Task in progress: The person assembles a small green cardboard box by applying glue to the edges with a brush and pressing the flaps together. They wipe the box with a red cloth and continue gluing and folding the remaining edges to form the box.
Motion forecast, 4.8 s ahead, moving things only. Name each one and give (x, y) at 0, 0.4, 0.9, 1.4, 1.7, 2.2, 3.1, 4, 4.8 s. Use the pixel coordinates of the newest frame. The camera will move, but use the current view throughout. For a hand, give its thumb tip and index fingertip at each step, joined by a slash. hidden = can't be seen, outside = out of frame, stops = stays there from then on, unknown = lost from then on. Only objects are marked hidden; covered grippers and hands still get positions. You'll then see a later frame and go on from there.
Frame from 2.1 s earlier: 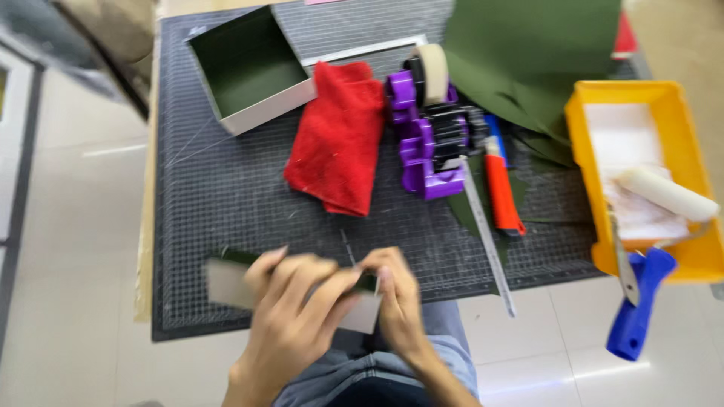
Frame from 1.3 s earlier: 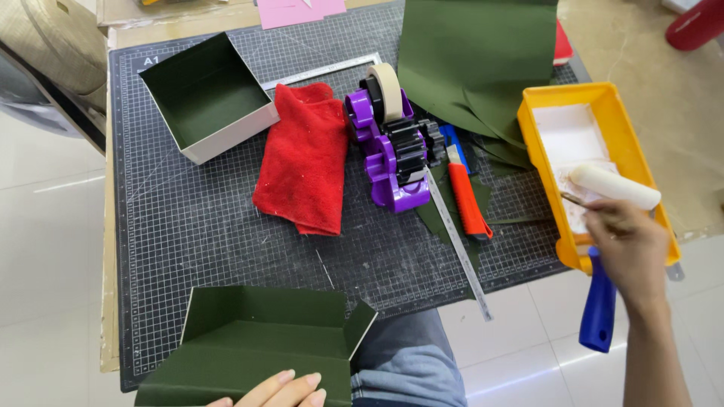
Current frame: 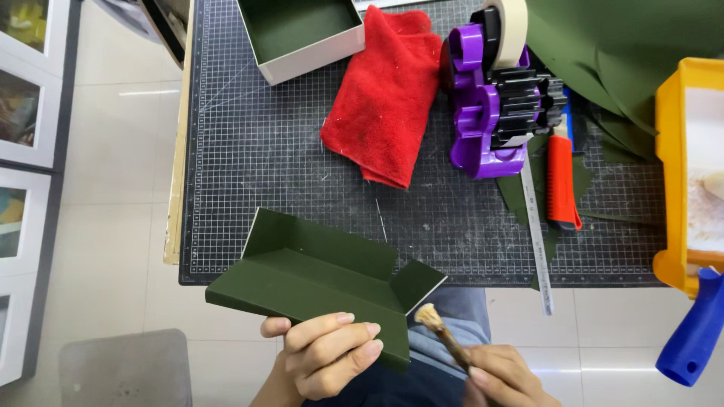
green and grey folded cardboard box piece: (319, 283) (316, 282) (314, 285) (316, 287) (315, 285) (314, 284) (315, 287) (324, 269) (338, 269)
wooden-handled glue brush: (462, 356) (465, 330) (450, 342) (467, 338) (489, 325) (508, 306) (519, 295) (452, 273) (436, 259)
left hand: (368, 344)/(371, 352) (362, 347)/(366, 352) (367, 344)/(367, 351) (365, 346)/(367, 354) (364, 347)/(366, 354) (363, 344)/(366, 351) (364, 343)/(367, 351) (378, 314)/(399, 294) (414, 262)/(423, 257)
right hand: (464, 373)/(476, 371) (464, 365)/(480, 357) (464, 365)/(473, 359) (478, 357)/(492, 348) (495, 335)/(507, 326) (533, 327)/(507, 313) (521, 293)/(498, 285) (413, 278)/(400, 268) (401, 265)/(389, 255)

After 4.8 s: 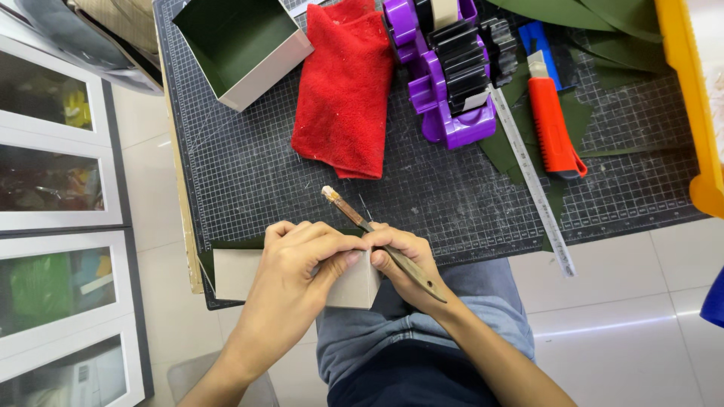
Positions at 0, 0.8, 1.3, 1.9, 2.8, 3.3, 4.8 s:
green and grey folded cardboard box piece: (292, 274) (289, 270) (287, 269) (288, 267) (292, 270) (289, 272) (267, 282)
wooden-handled glue brush: (385, 245) (388, 242) (477, 274) (477, 310) (471, 262) (471, 269) outside
left hand: (352, 254)/(364, 246) (355, 251)/(365, 239) (355, 249)/(350, 223) (355, 248)/(351, 223) (356, 250)/(351, 226) (353, 250)/(344, 219) (364, 310)/(336, 270)
right hand: (368, 257)/(360, 248) (377, 252)/(360, 236) (470, 277)/(444, 266) (457, 305)/(430, 298) (463, 266)/(438, 259) (463, 256)/(435, 257) (521, 28)/(493, 5)

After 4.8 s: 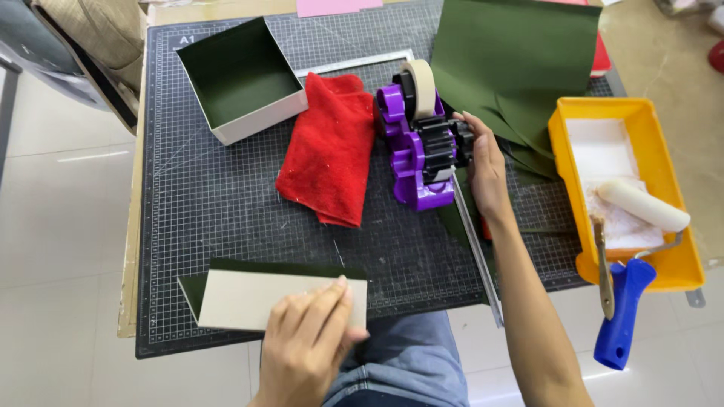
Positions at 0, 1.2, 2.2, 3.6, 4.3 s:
small strip of masking tape: hidden (370, 292) (360, 311) (357, 310) (347, 292)
left hand: (368, 327)/(346, 291) (358, 324)/(334, 319) (354, 326)/(337, 334) (350, 325)/(330, 346) (346, 307)/(318, 323)
right hand: (484, 134)/(464, 114) (385, 284)/(388, 290) (366, 306)/(374, 311) (363, 308)/(372, 314) (346, 280)/(359, 282)

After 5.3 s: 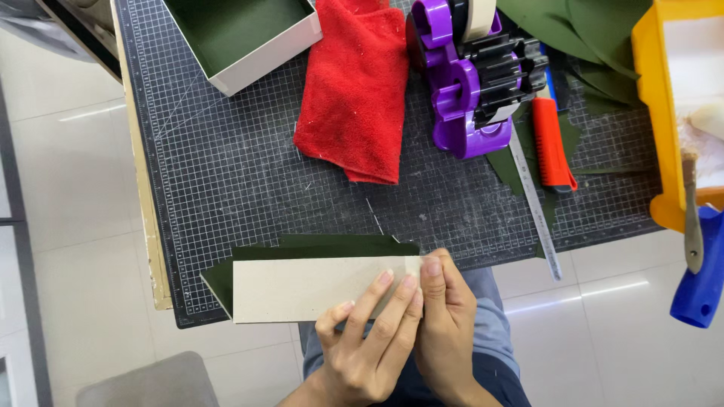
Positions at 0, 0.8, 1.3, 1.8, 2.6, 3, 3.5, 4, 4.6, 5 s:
green and grey folded cardboard box piece: (320, 280) (324, 283) (333, 281) (337, 283) (313, 300) (308, 279) (344, 270) (339, 268) (330, 271) (327, 269)
wooden-handled glue brush: (691, 213) (691, 213) (691, 213) (691, 213) (691, 213) (710, 204) outside (603, 322) (527, 296) (523, 300)
small strip of masking tape: (414, 277) (413, 280) (415, 275) (417, 274) (386, 282) (239, 202) (269, 214) (262, 212) (253, 217) (249, 216)
left hand: (412, 308)/(416, 293) (418, 309)/(421, 298) (418, 308)/(423, 300) (422, 310)/(427, 301) (292, 288)/(280, 272) (300, 328)/(228, 267) (393, 321)/(384, 284) (383, 315)/(392, 281) (376, 317)/(384, 285) (373, 318)/(384, 286)
right hand: (432, 263)/(415, 289) (431, 250)/(401, 256) (435, 255)/(407, 252) (432, 272)/(413, 252) (585, 271)/(577, 262) (706, 264)/(709, 220) outside (602, 318)/(580, 298) (527, 305)/(506, 292) (521, 314)/(502, 298)

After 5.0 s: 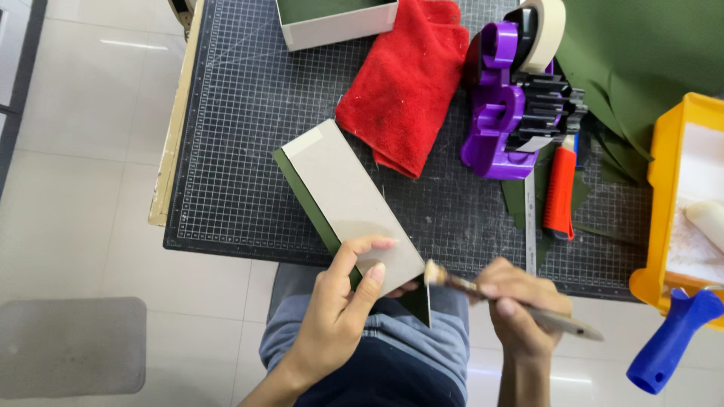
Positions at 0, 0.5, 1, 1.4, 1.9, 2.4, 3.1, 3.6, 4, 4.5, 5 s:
green and grey folded cardboard box piece: (352, 215) (352, 217) (353, 218) (392, 202) (369, 226) (372, 230) (367, 249) (368, 233) (382, 226) (356, 257) (366, 265)
wooden-handled glue brush: (511, 302) (518, 341) (458, 307) (502, 290) (515, 280) (657, 274) outside stops
small strip of masking tape: (302, 141) (303, 145) (309, 145) (355, 129) (310, 177) (307, 182) (296, 199) (298, 183) (314, 175) (297, 201) (293, 258)
red cloth: (404, 84) (404, 84) (404, 84) (404, 84) (404, 84) (404, 84) (404, 84) (411, 89) (422, 93) stops
left hand: (382, 269)/(396, 248) (380, 269)/(393, 248) (388, 344)/(385, 252) (415, 252)/(458, 213) (405, 258)/(440, 215) (387, 265)/(436, 224) (383, 285)/(432, 244) (390, 267)/(435, 224) (408, 296)/(454, 246) (422, 280)/(423, 230) (417, 299)/(434, 242)
right hand: (507, 313)/(493, 295) (517, 346)/(494, 334) (410, 326)/(431, 284) (450, 265)/(468, 257) (468, 252)/(479, 250) (607, 277)/(613, 261) (424, 176)/(456, 142) (426, 180)/(419, 174) (525, 269)/(462, 229) (412, 282)/(433, 238) (427, 253)/(449, 233)

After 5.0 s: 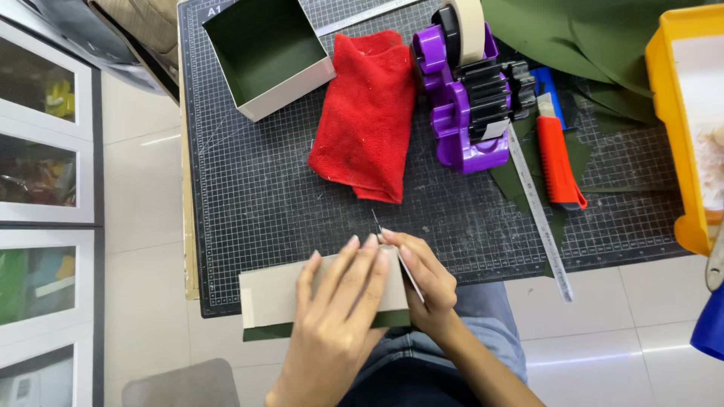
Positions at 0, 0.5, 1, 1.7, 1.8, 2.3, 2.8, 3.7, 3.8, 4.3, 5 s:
green and grey folded cardboard box piece: (326, 294) (325, 284) (330, 279) (332, 279) (330, 279) (330, 278) (329, 278) (326, 282) (328, 283) (322, 291) (326, 289)
wooden-handled glue brush: (717, 258) (717, 258) (717, 258) (717, 258) (717, 258) (717, 258) (717, 258) (717, 258) (717, 258) outside outside
small strip of masking tape: (248, 306) (250, 296) (257, 293) (260, 293) (259, 293) (258, 292) (258, 291) (255, 299) (257, 301) (249, 308) (253, 308)
left hand: (388, 315)/(381, 258) (393, 321)/(393, 260) (400, 315)/(395, 263) (399, 309)/(396, 261) (399, 310)/(394, 261) (399, 309)/(394, 261) (400, 306)/(393, 259) (401, 312)/(390, 263) (401, 310)/(391, 263) (405, 315)/(387, 267) (393, 311)/(390, 268)
right hand: (394, 266)/(399, 243) (412, 305)/(399, 249) (412, 310)/(399, 251) (411, 310)/(400, 248) (410, 307)/(399, 247) (408, 304)/(399, 248) (409, 305)/(398, 248) (592, 243)/(612, 206) (649, 263)/(695, 211) outside outside

